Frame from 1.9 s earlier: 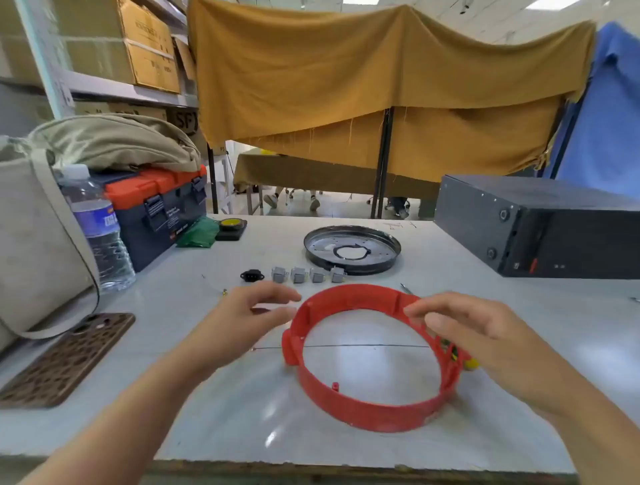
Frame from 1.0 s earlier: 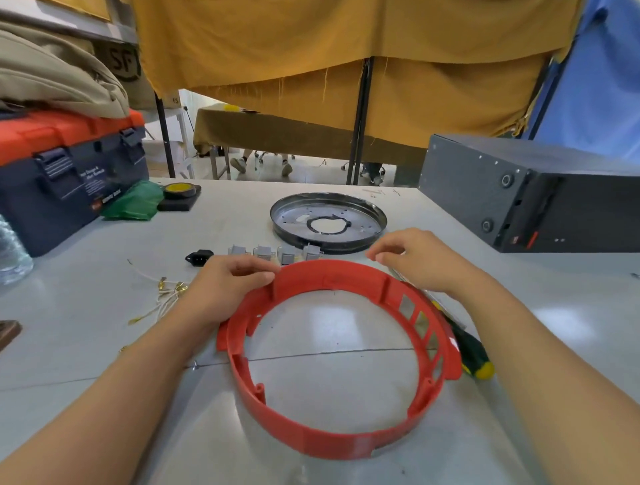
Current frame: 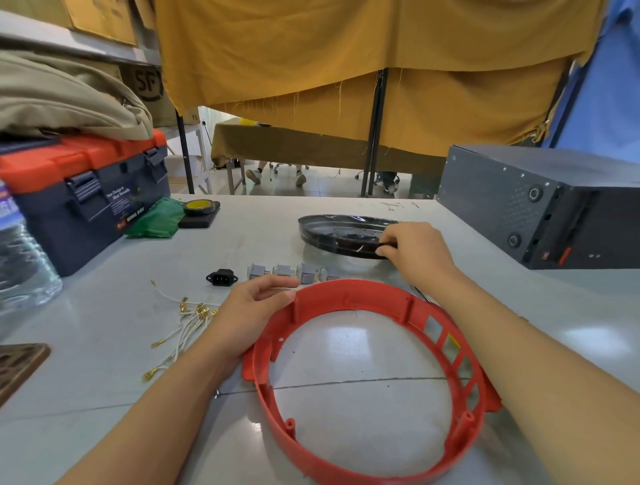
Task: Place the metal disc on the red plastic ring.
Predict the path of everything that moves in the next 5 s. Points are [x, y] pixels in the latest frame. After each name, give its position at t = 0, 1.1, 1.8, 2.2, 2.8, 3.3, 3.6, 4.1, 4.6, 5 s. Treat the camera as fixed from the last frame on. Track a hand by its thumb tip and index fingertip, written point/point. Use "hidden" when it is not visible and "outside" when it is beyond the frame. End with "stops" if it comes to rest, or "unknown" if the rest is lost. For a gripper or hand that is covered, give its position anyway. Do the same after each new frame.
red plastic ring: [365, 380] [371, 407] stops
perforated metal disc with black rim: [350, 236] [346, 270] [375, 328] [367, 330] [357, 313] [367, 324] [372, 337] [368, 338] [367, 348] [368, 353]
left hand: [293, 291]/[302, 283] [247, 264]/[258, 263] [262, 271]/[282, 263] [259, 262]/[272, 283] [242, 241]/[274, 265] [257, 280]/[257, 280] [256, 286]/[252, 289] [255, 285]/[250, 290] [255, 297]/[247, 302] [253, 302]/[249, 307]
right hand: [379, 243]/[380, 246] [440, 234]/[435, 219] [438, 258]/[427, 250] [433, 251]/[424, 255] [434, 262]/[426, 278] [441, 267]/[424, 265] [435, 268]/[427, 268] [435, 277]/[420, 274] [434, 294]/[415, 291] [427, 302]/[415, 292]

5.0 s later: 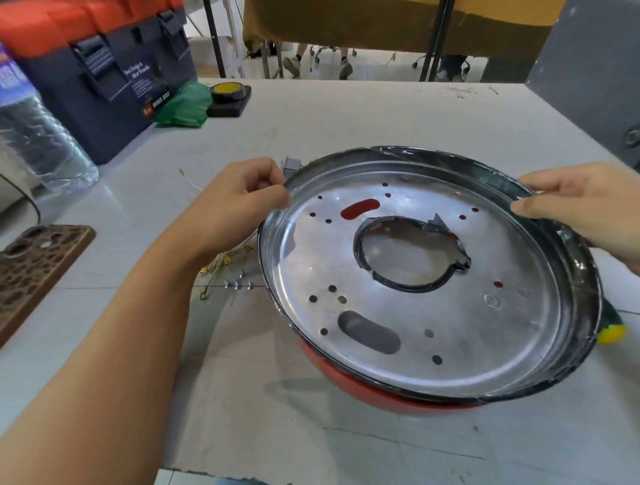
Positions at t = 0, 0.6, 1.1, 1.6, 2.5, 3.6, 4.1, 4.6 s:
left hand: [285, 197]/[281, 202] [296, 174]/[291, 200] [284, 203]/[290, 232] [288, 213]/[285, 236] [286, 210]/[280, 238] [283, 212]/[277, 239] [285, 210]/[279, 242] [229, 282]/[238, 270]
right hand: [500, 208]/[485, 194] [353, 290]/[357, 273] [350, 312]/[382, 296] [342, 333]/[385, 307] [342, 337]/[417, 317] [337, 335]/[408, 315] [354, 298]/[376, 305] [350, 302]/[366, 308]

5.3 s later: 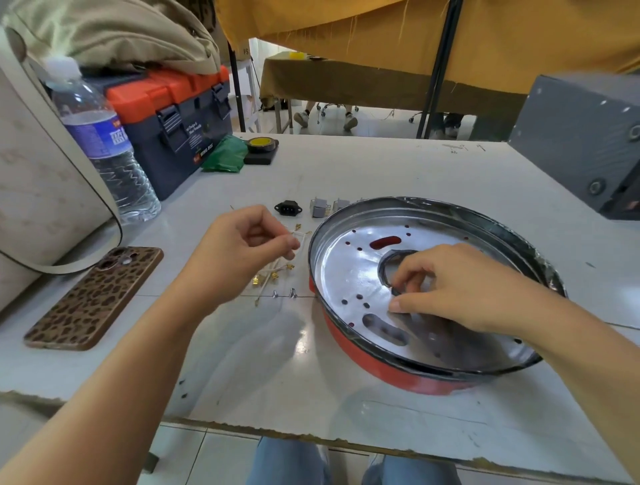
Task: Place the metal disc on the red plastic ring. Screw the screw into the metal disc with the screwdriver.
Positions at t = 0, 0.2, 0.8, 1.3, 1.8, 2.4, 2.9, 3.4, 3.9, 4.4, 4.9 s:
slim silver screwdriver: hidden hidden hidden [539, 226] [484, 200] [413, 260] [413, 263] [416, 267] stops
small silver screw: [298, 245] [340, 231] [404, 236] [401, 235] [396, 255] [357, 296] [360, 300] [363, 307] [360, 318] [362, 320] [364, 323]
left hand: [294, 240]/[287, 243] [334, 227]/[335, 225] [390, 233]/[397, 235] [386, 234]/[395, 231] [387, 259]/[390, 256] [351, 292]/[362, 291] [358, 302]/[370, 302] [362, 309]/[371, 311] [356, 315]/[365, 316] [358, 316]/[367, 320] [360, 319]/[369, 321]
right hand: [380, 302]/[387, 292] [417, 261]/[416, 264] [536, 267]/[531, 266] [544, 234]/[546, 245] [477, 162]/[476, 187] [410, 238]/[394, 268] [409, 246]/[394, 273] [416, 251]/[399, 280] [417, 250]/[400, 278] stops

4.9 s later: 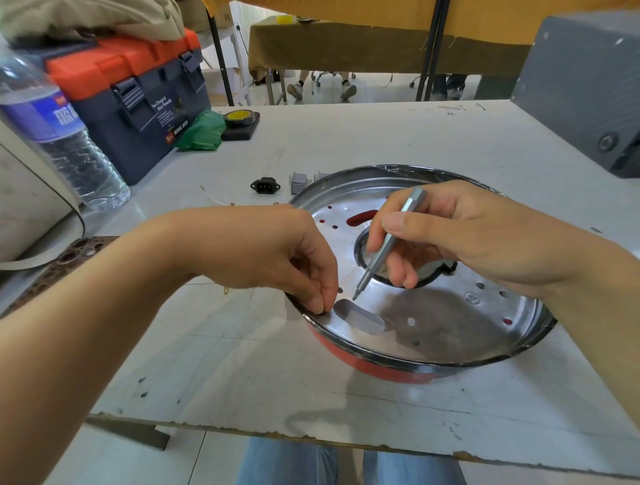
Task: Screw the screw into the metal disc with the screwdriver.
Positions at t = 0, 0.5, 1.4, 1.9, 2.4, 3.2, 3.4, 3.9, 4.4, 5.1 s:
slim silver screwdriver: [387, 244] [387, 243] [388, 243] [363, 245] [351, 252] [335, 258] [332, 258] stops
left hand: [328, 305]/[337, 308] [330, 306]/[338, 312] [333, 307]/[337, 309] [327, 308]/[338, 306] [329, 308]/[332, 306] [328, 262]/[344, 258] [305, 234]/[288, 179] [302, 240]/[298, 202] [295, 234]/[301, 200] [294, 228]/[303, 200]
right hand: [382, 220]/[369, 253] [384, 221]/[367, 253] [384, 219]/[367, 253] [355, 228]/[347, 258] [332, 239]/[331, 266] [321, 249]/[322, 267] [319, 253]/[323, 260] [313, 263]/[317, 265] [286, 257]/[324, 262] [305, 262]/[317, 268]

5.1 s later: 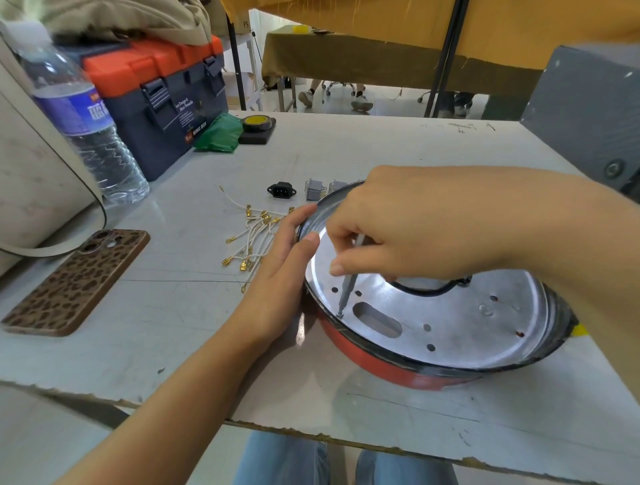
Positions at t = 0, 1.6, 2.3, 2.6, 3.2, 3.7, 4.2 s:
right hand: [329, 266]/[342, 272] [328, 272]/[338, 265] [322, 275]/[332, 266] [328, 281]/[340, 280] [330, 285]/[327, 275] [326, 270]/[334, 262] [324, 271]/[343, 274]

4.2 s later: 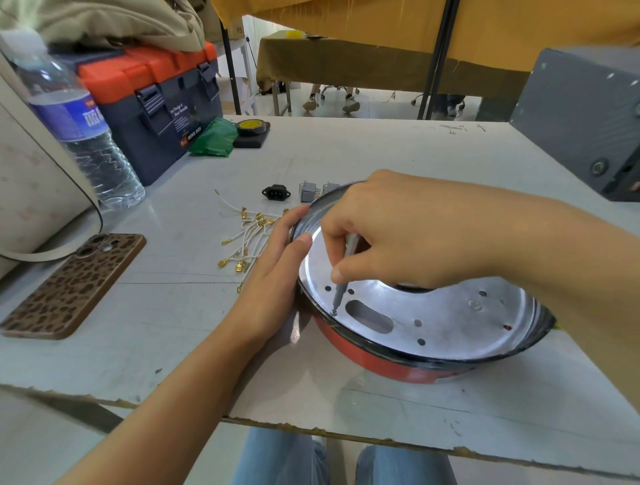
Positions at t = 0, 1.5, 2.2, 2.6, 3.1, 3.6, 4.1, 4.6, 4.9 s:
red plastic ring: [414, 302] [414, 302] [403, 294] [405, 299] [403, 306] [398, 312] stops
perforated metal disc with black rim: [413, 267] [408, 264] [399, 261] [402, 263] [404, 269] [401, 273] stops
slim silver screwdriver: [348, 260] [410, 273] [417, 252] [430, 260] [408, 263] [405, 270] [410, 268] stops
small silver screw: hidden [281, 272] [310, 233] [359, 257] [378, 279] [381, 321] [380, 329] [383, 330] [395, 346]
left hand: [308, 237]/[315, 213] [277, 266]/[281, 269] [304, 232]/[312, 230] [356, 256]/[367, 259] [382, 280]/[383, 284] [383, 320]/[395, 324] [379, 330]/[394, 331] [384, 331]/[397, 334] [403, 343]/[410, 348]
right hand: [316, 268]/[335, 271] [372, 284]/[430, 290] [382, 269]/[421, 287] [403, 291]/[445, 295] [379, 294]/[425, 286] [377, 296]/[417, 298] [376, 297]/[408, 302] [375, 296]/[392, 303] [376, 294]/[387, 302]

